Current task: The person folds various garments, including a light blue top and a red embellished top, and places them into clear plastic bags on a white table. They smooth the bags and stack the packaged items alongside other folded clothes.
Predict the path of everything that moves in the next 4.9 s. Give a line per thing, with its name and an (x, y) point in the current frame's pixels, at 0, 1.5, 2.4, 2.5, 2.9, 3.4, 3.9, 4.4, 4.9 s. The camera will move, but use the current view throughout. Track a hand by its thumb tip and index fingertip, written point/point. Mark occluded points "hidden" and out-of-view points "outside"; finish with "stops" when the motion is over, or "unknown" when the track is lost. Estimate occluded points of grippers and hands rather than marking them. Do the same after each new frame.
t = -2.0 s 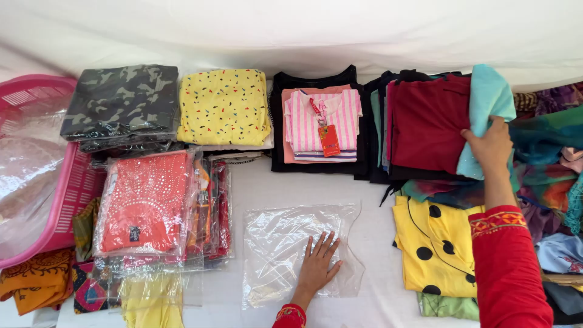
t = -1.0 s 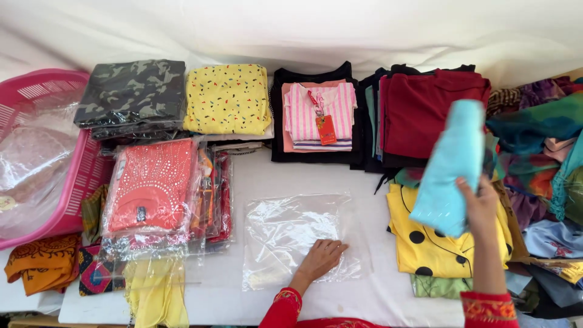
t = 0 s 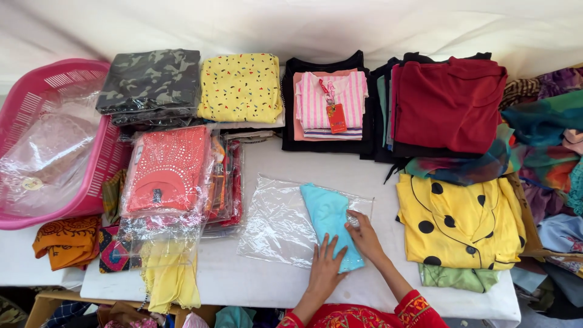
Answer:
light blue embellished top: (331, 224) (376, 215) (373, 231) (383, 231) (365, 224) (380, 220) (367, 220) (359, 228) (356, 222)
clear plastic bag: (302, 223) (316, 222) (304, 225) (304, 228) (300, 230) (297, 227) (295, 233) (304, 217) (297, 227)
left hand: (347, 274)/(346, 245) (336, 247)/(335, 224) (331, 227)/(337, 215) (328, 231)/(334, 220) (326, 236)/(331, 226) (330, 242)/(334, 229) (323, 234)/(324, 221) (341, 255)/(350, 241) (330, 235)/(326, 213)
right hand: (347, 226)/(348, 213) (388, 236)/(393, 215) (396, 250)/(386, 227) (405, 251)/(394, 229) (390, 243)/(375, 221) (408, 239)/(391, 221) (388, 237)/(376, 220) (382, 234)/(362, 222) (367, 226)/(362, 211)

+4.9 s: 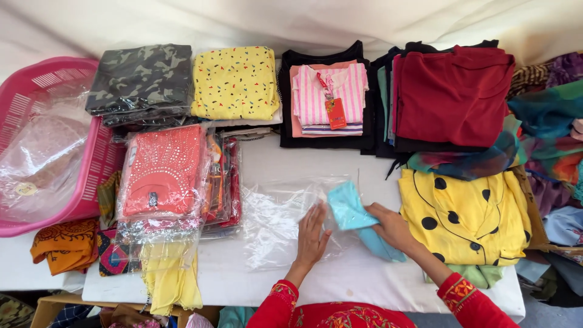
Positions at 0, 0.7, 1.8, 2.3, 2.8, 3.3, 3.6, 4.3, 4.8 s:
light blue embellished top: (359, 217) (353, 221) (342, 225) (334, 222) (335, 228) (341, 222) (338, 224) (326, 226) (311, 211)
clear plastic bag: (299, 223) (305, 220) (302, 218) (299, 212) (309, 212) (318, 202) (316, 203) (312, 209) (311, 209)
left hand: (332, 231)/(328, 208) (336, 229)/(330, 210) (350, 218)/(341, 195) (354, 215)/(346, 193) (327, 241)/(323, 217) (330, 259)/(308, 241) (334, 259)/(307, 243) (314, 259)/(295, 254) (305, 262)/(297, 254)
right hand: (370, 220)/(364, 205) (358, 233)/(360, 205) (345, 239)/(332, 222) (326, 239)/(312, 220) (319, 251)/(309, 226) (344, 249)/(342, 233) (325, 244)/(320, 222) (309, 242)/(310, 215) (297, 240)/(291, 212)

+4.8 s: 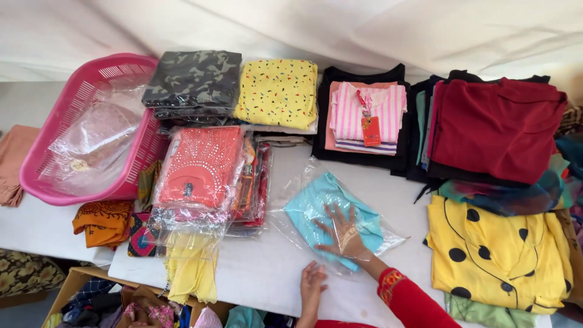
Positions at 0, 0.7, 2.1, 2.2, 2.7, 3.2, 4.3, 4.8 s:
light blue embellished top: (333, 219) (330, 216) (330, 213) (328, 209) (326, 211) (333, 213) (336, 205) (337, 190)
clear plastic bag: (332, 217) (329, 218) (335, 222) (334, 221) (330, 222) (336, 224) (337, 210) (337, 193)
left hand: (320, 269)/(313, 261) (291, 222)/(283, 216) (328, 266)/(324, 267) (332, 267)/(327, 266) (323, 274)/(316, 263) (320, 272)/(315, 267) (287, 234)/(286, 229) (299, 241)/(296, 235)
right hand: (316, 245)/(313, 217) (318, 234)/(314, 210) (340, 260)/(332, 240) (340, 254)/(331, 236) (356, 266)/(351, 254) (374, 232)/(375, 215) (390, 198)/(388, 196) (393, 216)/(396, 217)

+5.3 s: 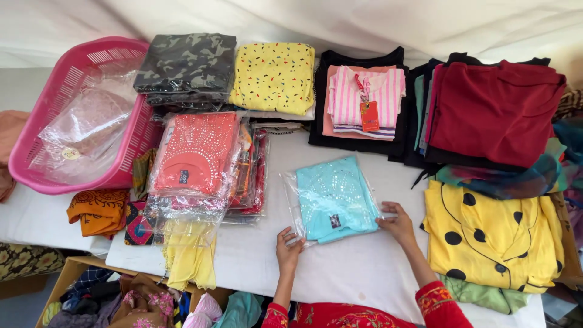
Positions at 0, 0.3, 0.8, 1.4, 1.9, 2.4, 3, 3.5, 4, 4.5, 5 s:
light blue embellished top: (336, 200) (332, 200) (329, 203) (332, 198) (334, 205) (334, 207) (328, 226) (260, 222) stops
clear plastic bag: (333, 200) (331, 201) (329, 204) (332, 199) (332, 204) (332, 206) (329, 226) (280, 221) stops
left hand: (304, 238)/(290, 227) (326, 225)/(315, 205) (322, 209)/(310, 192) (322, 199)/(310, 180) (310, 204)/(296, 189) (299, 233)/(292, 231) (293, 241)/(281, 229) (183, 250)/(183, 246) (197, 197)/(199, 175) (195, 183)/(197, 166) (180, 222)/(175, 215)
right hand: (376, 218)/(381, 203) (346, 211)/(350, 188) (338, 197)/(343, 178) (329, 195)/(333, 171) (350, 188)/(357, 172) (372, 210)/(382, 209) (373, 247)/(380, 237) (279, 209)/(280, 199) (231, 215)/(227, 202) (226, 218)/(220, 205) (244, 224)/(234, 219)

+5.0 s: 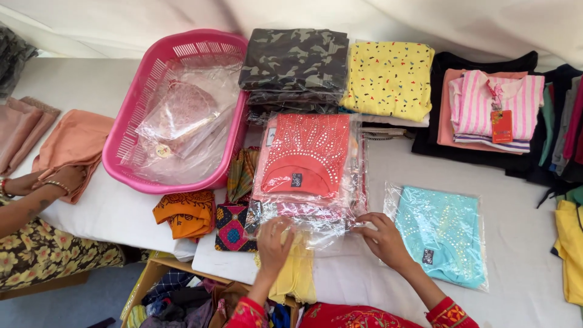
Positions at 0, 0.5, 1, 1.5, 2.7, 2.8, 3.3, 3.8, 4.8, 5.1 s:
bagged coral-red embellished top: (306, 157) (303, 159) (302, 158) (306, 159) (356, 168) (381, 171) (456, 211) (449, 236) stops
bagged pink Champion shirt: hidden hidden hidden hidden (294, 155) (294, 155) (294, 155) (294, 155) (303, 164) (342, 169)
left hand: (294, 228)/(287, 219) (255, 220)/(258, 220) (250, 207)/(252, 206) (265, 184)/(258, 181) (314, 191)/(300, 177) (338, 191)/(325, 175) (400, 231)/(390, 213) (401, 259)/(399, 246) (255, 205)/(255, 199) (300, 216)/(296, 207)
right hand: (364, 236)/(354, 229) (353, 217)/(361, 209) (348, 223)/(364, 201) (343, 179)/(349, 172) (395, 197)/(396, 185) (418, 201)/(418, 184) (477, 243)/(490, 229) (491, 258)/(510, 248) (357, 207)/(355, 189) (405, 207)/(400, 202)

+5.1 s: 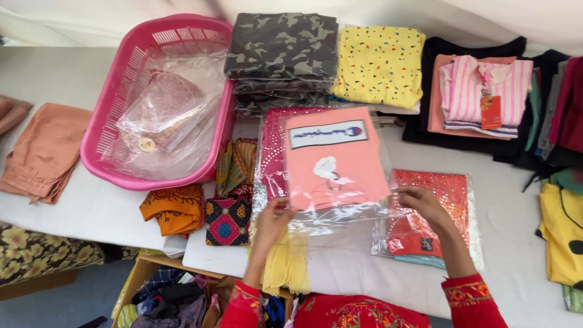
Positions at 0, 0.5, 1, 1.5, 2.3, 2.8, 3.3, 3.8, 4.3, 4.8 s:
bagged pink Champion shirt: (335, 160) (390, 180) (411, 189) (427, 187) (431, 206) stops
left hand: (296, 210)/(290, 200) (349, 222)/(337, 202) (370, 236)/(358, 207) (387, 223)/(385, 201) (398, 238)/(389, 217) (413, 236)/(414, 216) (428, 225)/(424, 197) (428, 225)/(423, 196) (430, 224)/(423, 196) (303, 170)/(301, 146)
right hand: (400, 197)/(394, 192) (453, 228)/(455, 208) (475, 236)/(477, 220) (495, 229)/(501, 220) (474, 236)/(496, 219) (444, 217)/(464, 197) (444, 216)/(464, 197) (444, 216)/(463, 197) (446, 215)/(462, 196) (467, 196)/(478, 185)

